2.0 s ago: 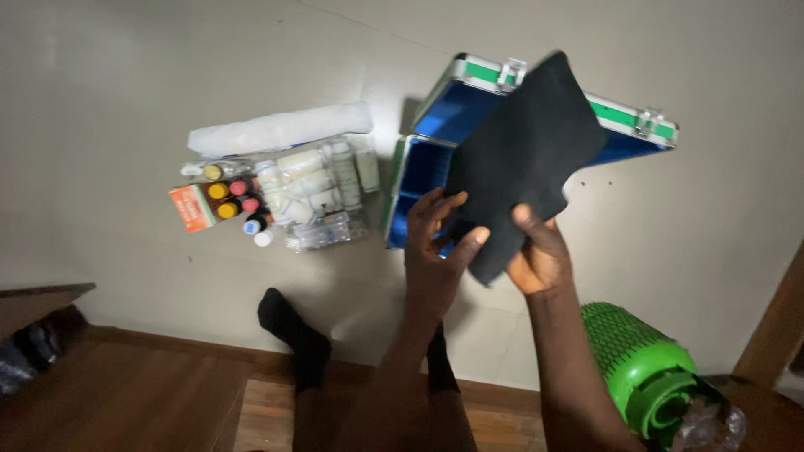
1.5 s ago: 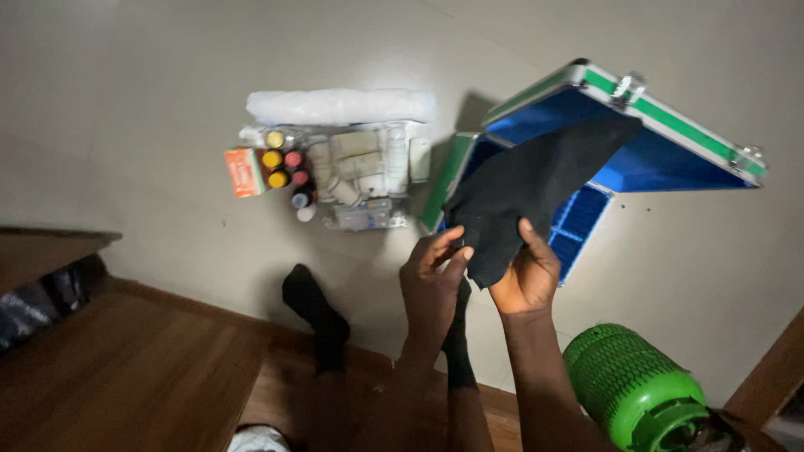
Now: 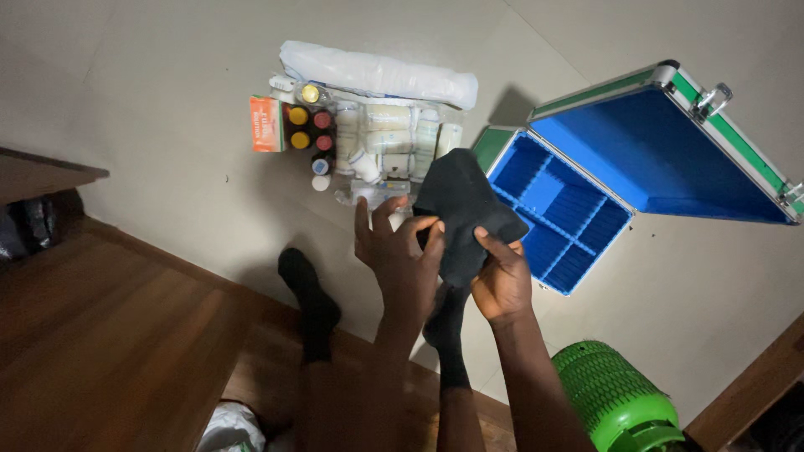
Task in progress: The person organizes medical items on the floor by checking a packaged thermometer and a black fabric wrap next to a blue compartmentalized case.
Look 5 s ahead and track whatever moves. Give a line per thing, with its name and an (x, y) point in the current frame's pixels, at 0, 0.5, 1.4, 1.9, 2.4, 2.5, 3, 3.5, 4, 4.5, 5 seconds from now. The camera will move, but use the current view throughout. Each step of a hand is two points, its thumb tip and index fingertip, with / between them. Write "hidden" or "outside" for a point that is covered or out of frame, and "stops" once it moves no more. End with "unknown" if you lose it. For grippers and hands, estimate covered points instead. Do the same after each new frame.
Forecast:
black fabric cloth: (465, 213) (473, 215) (448, 191) (421, 226) (394, 239) (387, 251) (395, 234) (261, 102) (295, 63) (432, 75) (409, 113)
left hand: (442, 231)/(433, 225) (408, 203)/(351, 175) (411, 239)/(417, 232) (393, 230)/(376, 188) (360, 259)/(361, 244) (358, 279)/(358, 262) (355, 230)/(340, 220) (164, 55)/(177, 61) (180, 35)/(163, 18) (306, 174)/(305, 162) (317, 184)/(320, 175)
right hand: (481, 234)/(483, 211) (481, 254)/(485, 227) (485, 219)/(491, 189) (457, 236)/(468, 194) (422, 264)/(419, 233) (419, 274)/(415, 244) (432, 220)/(425, 210) (282, 51)/(280, 32) (300, 46)/(294, 17) (444, 69)/(446, 55) (415, 98)/(419, 90)

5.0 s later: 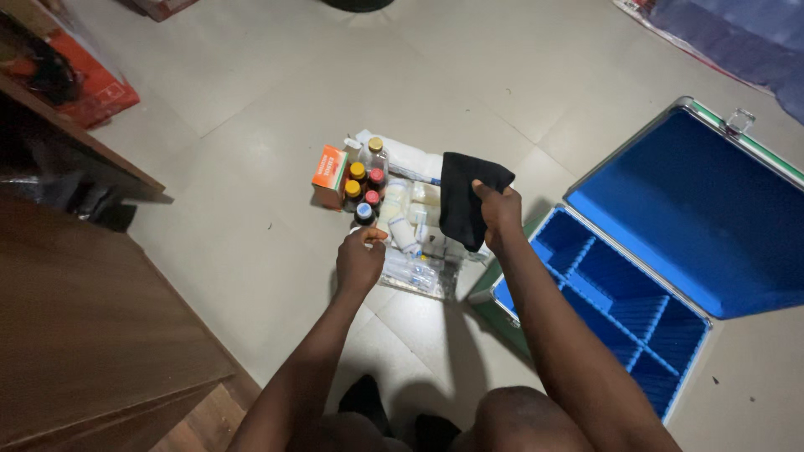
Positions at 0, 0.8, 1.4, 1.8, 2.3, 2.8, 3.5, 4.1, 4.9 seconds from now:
black fabric cloth: (467, 195) (346, 203) (308, 178) (305, 197) (303, 220) (310, 227) (505, 376) (519, 349) outside
left hand: (378, 242)/(381, 236) (308, 213)/(295, 199) (283, 209)/(236, 193) (272, 220)/(257, 209) (252, 229)/(246, 224) (256, 217)/(249, 204) (532, 302)/(523, 267) (655, 394)/(678, 385) (680, 389)/(690, 383)
right hand: (475, 182)/(478, 179) (344, 193)/(337, 179) (295, 180)/(299, 176) (298, 193)/(303, 191) (296, 210)/(302, 208) (313, 206)/(317, 198) (508, 350)/(500, 337) (606, 412)/(597, 410) outside

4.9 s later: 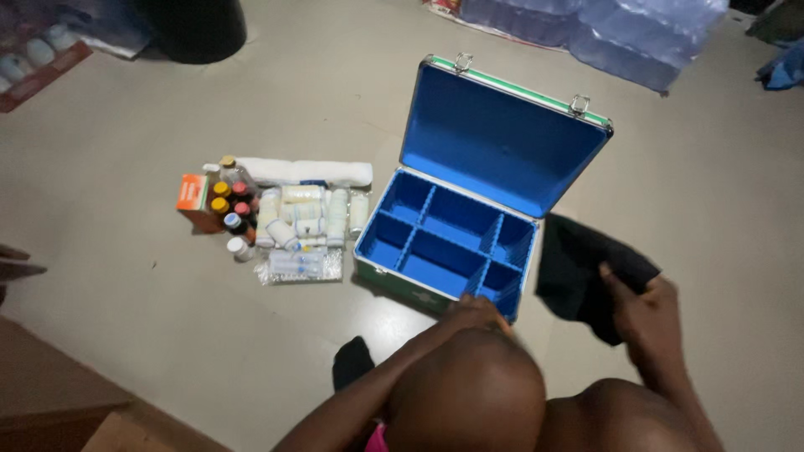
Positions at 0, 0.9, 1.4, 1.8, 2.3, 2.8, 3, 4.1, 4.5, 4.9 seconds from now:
black fabric cloth: (584, 272) (463, 237) (428, 258) (420, 251) (430, 260) (431, 263) (430, 265) (457, 179) (578, 156) (602, 208)
slim white packaged thermometer with blue tip: hidden hidden (308, 279) (302, 262) (303, 284) (308, 274) (307, 275) (363, 146) (548, 98) (662, 105)
left hand: (482, 281)/(487, 274) (320, 294)/(316, 283) (302, 281)/(288, 272) (313, 261)/(272, 255) (321, 288)/(276, 283) (313, 286)/(290, 278) (320, 277)/(292, 274) (326, 164)/(343, 157) (516, 86)/(521, 91) (603, 89)/(613, 90)
right hand: (601, 268)/(598, 278) (477, 228)/(480, 221) (440, 244)/(438, 242) (428, 239)/(429, 234) (436, 248)/(436, 243) (437, 249)/(437, 245) (437, 250)/(436, 247) (470, 169)/(477, 157) (586, 146)/(606, 135) (656, 185)/(659, 173)

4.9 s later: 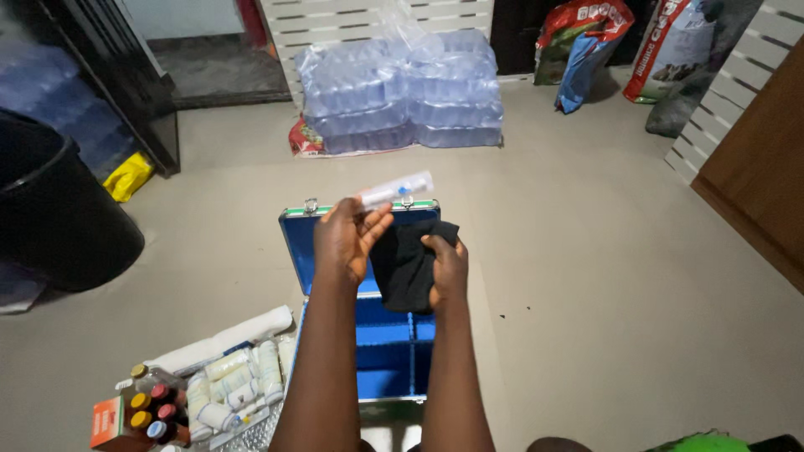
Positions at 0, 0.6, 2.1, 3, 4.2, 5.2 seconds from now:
black fabric cloth: (407, 264) (416, 245) (405, 257) (440, 258) (409, 280) (397, 283)
slim white packaged thermometer with blue tip: (396, 191) (408, 193) (422, 203) (424, 213) (373, 212) (380, 209)
left hand: (352, 199)/(365, 193) (365, 198)/(381, 191) (393, 208)/(400, 207) (392, 214)/(398, 213) (380, 207)/(376, 193) (380, 208)/(383, 215)
right hand: (428, 235)/(429, 226) (438, 205)/(434, 200) (412, 219)/(411, 216) (460, 219)/(459, 219) (401, 243)/(401, 243) (386, 249)/(388, 248)

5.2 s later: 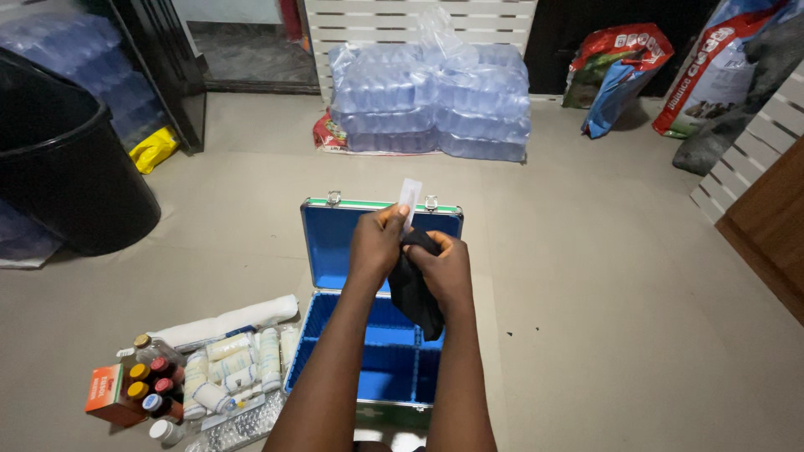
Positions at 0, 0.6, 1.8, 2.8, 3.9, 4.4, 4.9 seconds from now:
black fabric cloth: (416, 284) (427, 278) (400, 259) (386, 312) (362, 345) (395, 339) (419, 339)
slim white packaged thermometer with blue tip: (407, 208) (423, 232) (402, 202) (372, 307) (343, 320) (367, 302) (390, 338)
left hand: (408, 208)/(409, 215) (419, 236)/(421, 238) (384, 193)/(395, 216) (363, 300)/(372, 292) (331, 321)/(355, 302) (353, 304)/(369, 283) (396, 334)/(401, 326)
right hand: (409, 249)/(410, 248) (435, 238)/(437, 238) (411, 237)/(401, 204) (385, 299)/(376, 278) (357, 350)/(346, 329) (381, 333)/(376, 315) (413, 353)/(410, 330)

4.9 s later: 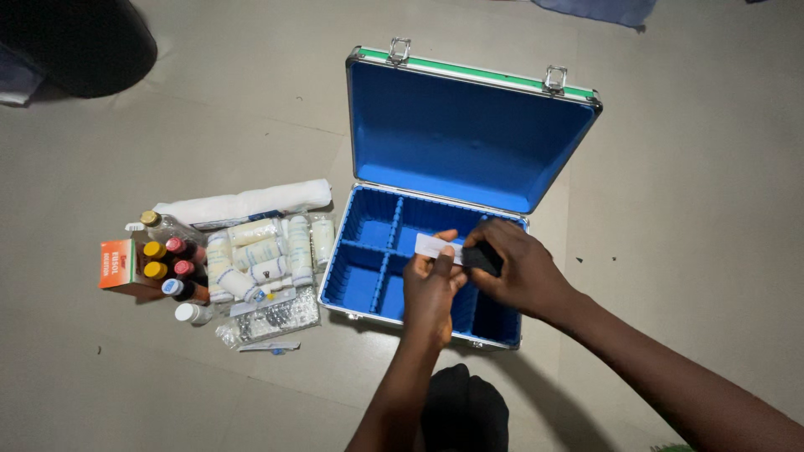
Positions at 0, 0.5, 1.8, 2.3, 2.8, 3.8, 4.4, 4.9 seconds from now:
black fabric cloth: (484, 260) (490, 267) (510, 284) (499, 284) (501, 284) (491, 272) (495, 293) (494, 291)
slim white packaged thermometer with blue tip: (441, 249) (448, 258) (457, 263) (456, 265) (454, 265) (450, 256) (456, 266) (457, 265)
left hand: (451, 247)/(455, 235) (456, 256)/(461, 242) (458, 261)/(464, 247) (457, 262)/(461, 248) (451, 261)/(458, 246) (455, 255)/(457, 239) (463, 265)/(469, 251) (462, 265)/(468, 248)
right hand: (472, 276)/(473, 246) (481, 286)/(480, 255) (501, 281)/(503, 268) (493, 284)/(500, 271) (500, 282)/(499, 266) (476, 274)/(478, 255) (483, 259)/(488, 252) (495, 257)/(488, 250)

